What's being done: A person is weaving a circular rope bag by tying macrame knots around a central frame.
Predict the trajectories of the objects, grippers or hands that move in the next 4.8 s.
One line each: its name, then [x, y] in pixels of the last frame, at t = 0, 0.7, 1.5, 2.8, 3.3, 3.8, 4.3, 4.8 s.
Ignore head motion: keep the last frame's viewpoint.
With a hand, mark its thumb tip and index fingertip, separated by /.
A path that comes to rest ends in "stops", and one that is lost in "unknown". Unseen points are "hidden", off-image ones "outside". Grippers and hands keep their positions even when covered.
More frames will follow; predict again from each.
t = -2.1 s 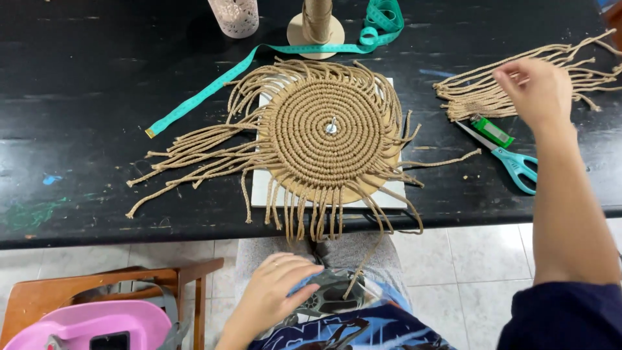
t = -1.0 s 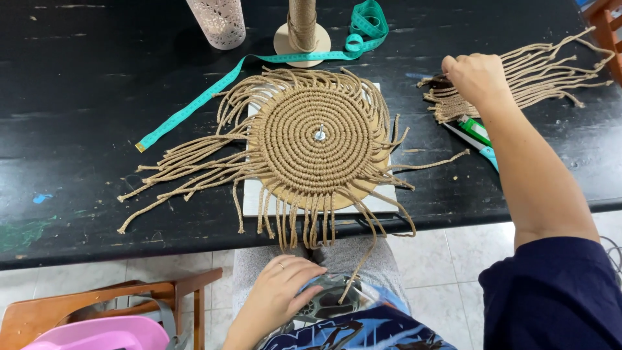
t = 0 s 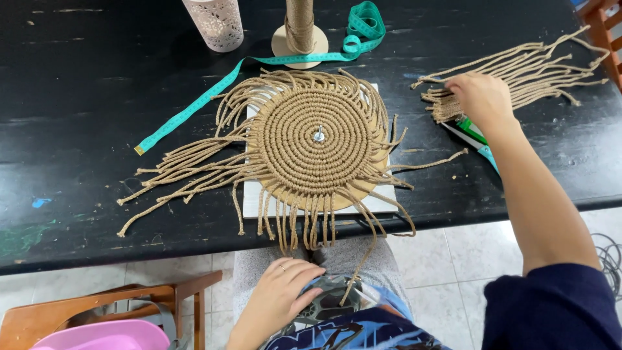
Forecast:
single cut tan cord: hidden [454, 91] [388, 195] [356, 231] [311, 270] [342, 263] [350, 248] [349, 210]
left hand: [321, 291]/[324, 271] [327, 296]/[330, 276] [306, 261]/[341, 278] [364, 240]/[379, 247] [229, 267]/[242, 292] [299, 295]/[311, 275] [352, 257]/[354, 273] [349, 214]/[353, 234]
right hand: [454, 84]/[448, 88] [455, 90]/[452, 87] [375, 278]/[347, 267] [361, 233]/[361, 225] [369, 264]/[355, 260] [385, 260]/[379, 248] [356, 231]/[355, 226] [356, 203]/[358, 200]

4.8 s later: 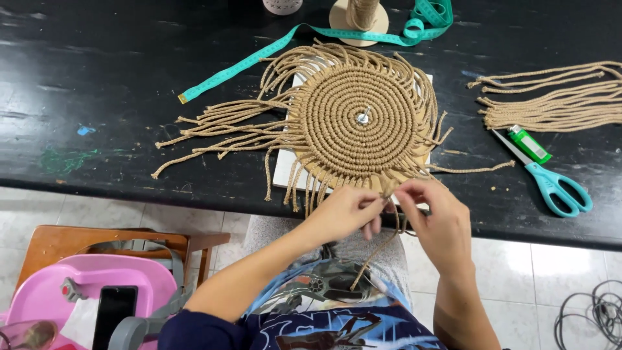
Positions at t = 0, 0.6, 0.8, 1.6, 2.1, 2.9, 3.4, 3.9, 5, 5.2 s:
single cut tan cord: [386, 198] [387, 194] [386, 199] [389, 192] [415, 190] [373, 221] [376, 206] [390, 212] [373, 216] [369, 220]
left hand: [385, 203]/[384, 224] [390, 190]/[389, 208] [387, 197]/[388, 212] [378, 205]/[394, 205] [382, 199]/[394, 197] [400, 203]/[404, 213] [384, 219]/[392, 208] [391, 212]/[393, 216] [392, 194]/[403, 196] [390, 192]/[402, 194]
right hand: [394, 193]/[398, 190] [391, 183]/[400, 182] [386, 206]/[391, 202] [402, 186]/[404, 180] [459, 158]/[414, 187] [368, 257]/[353, 246] [405, 216]/[403, 202] [399, 229]/[400, 207] [363, 230]/[357, 242] [354, 242]/[344, 245]

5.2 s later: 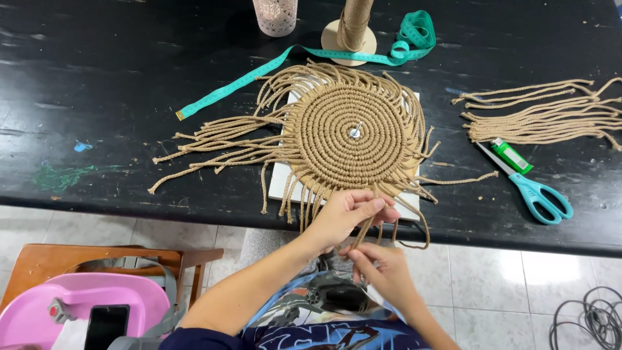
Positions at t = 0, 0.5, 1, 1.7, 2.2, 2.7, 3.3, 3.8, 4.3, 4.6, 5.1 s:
single cut tan cord: [363, 231] [384, 217] [384, 225] [363, 233] [377, 215] [383, 217] [377, 226] [376, 224] [375, 227] [383, 217] [380, 221]
left hand: [383, 203]/[394, 205] [385, 215]/[390, 217] [391, 214]/[393, 225] [382, 211]/[387, 222] [383, 214]/[388, 209] [386, 219]/[389, 217] [387, 218]/[390, 217] [386, 215]/[391, 211] [386, 216]/[388, 215] [386, 217]/[390, 214] [379, 230]/[380, 209]
right hand: [350, 254]/[341, 256] [395, 219]/[395, 210] [398, 227]/[402, 229] [348, 250]/[349, 271] [394, 227]/[393, 211] [391, 219]/[394, 213] [402, 233]/[405, 233] [371, 227]/[373, 220] [362, 236]/[364, 245] [391, 225]/[413, 206] [395, 226]/[400, 205]

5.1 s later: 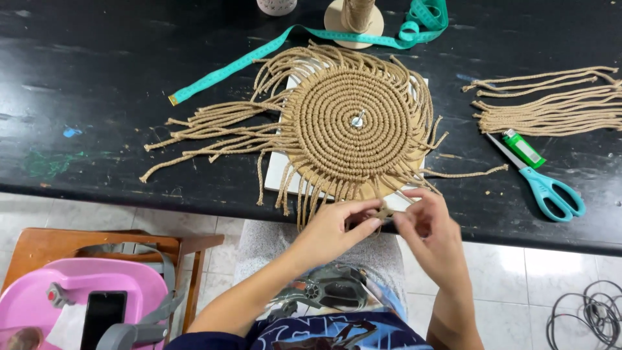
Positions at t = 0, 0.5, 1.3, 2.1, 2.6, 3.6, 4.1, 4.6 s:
single cut tan cord: [381, 213] [401, 200] [377, 203] [370, 200] [370, 200] hidden hidden hidden
left hand: [380, 223]/[382, 200] [412, 211]/[414, 188] [377, 179]/[371, 177] [382, 255]/[383, 226] [385, 250]/[370, 204] [394, 183]/[388, 175] [391, 198]/[382, 193] [393, 201]/[388, 187]
right hand: [397, 218]/[403, 196] [411, 200]/[414, 197] [421, 184]/[424, 185] [384, 213]/[388, 223] [379, 217]/[380, 218] [395, 184]/[399, 179] [398, 190]/[398, 191] [396, 185]/[394, 184]

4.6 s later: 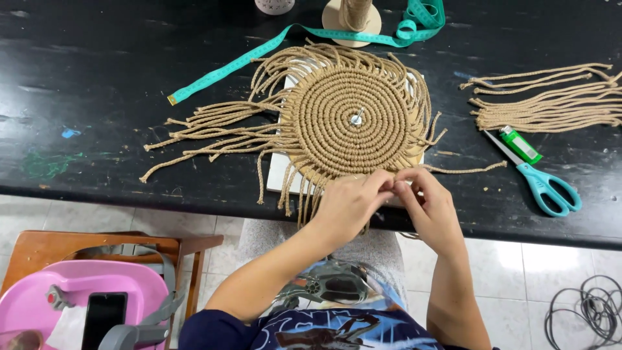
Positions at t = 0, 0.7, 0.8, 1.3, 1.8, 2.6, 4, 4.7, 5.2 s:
left hand: [393, 198]/[388, 184] [369, 179]/[370, 180] [363, 186]/[361, 191] [349, 227]/[353, 226] [394, 175]/[392, 168] [389, 179]/[381, 180] [365, 182]/[366, 182] [396, 252]/[388, 236] [381, 171]/[367, 136]
right hand: [396, 182]/[394, 181] [388, 175]/[387, 169] [385, 175]/[387, 169] [381, 173]/[386, 171] [396, 173]/[400, 166] [394, 181]/[402, 169] [386, 177]/[389, 166] [386, 169]/[392, 169] [394, 175]/[389, 153]

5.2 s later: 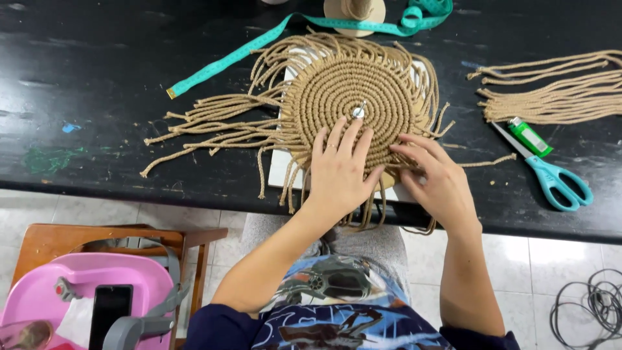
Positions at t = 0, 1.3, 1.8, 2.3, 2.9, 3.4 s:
left hand: [384, 166]/[370, 130] [303, 216]/[282, 182] [368, 212]/[365, 153] [368, 214]/[366, 154] [380, 232]/[394, 219] [360, 166]/[365, 168]
right hand: [397, 170]/[392, 148] [360, 174]/[384, 115] [381, 194]/[386, 183] [416, 190]/[413, 186] [393, 215]/[398, 200] [399, 199]/[392, 199]

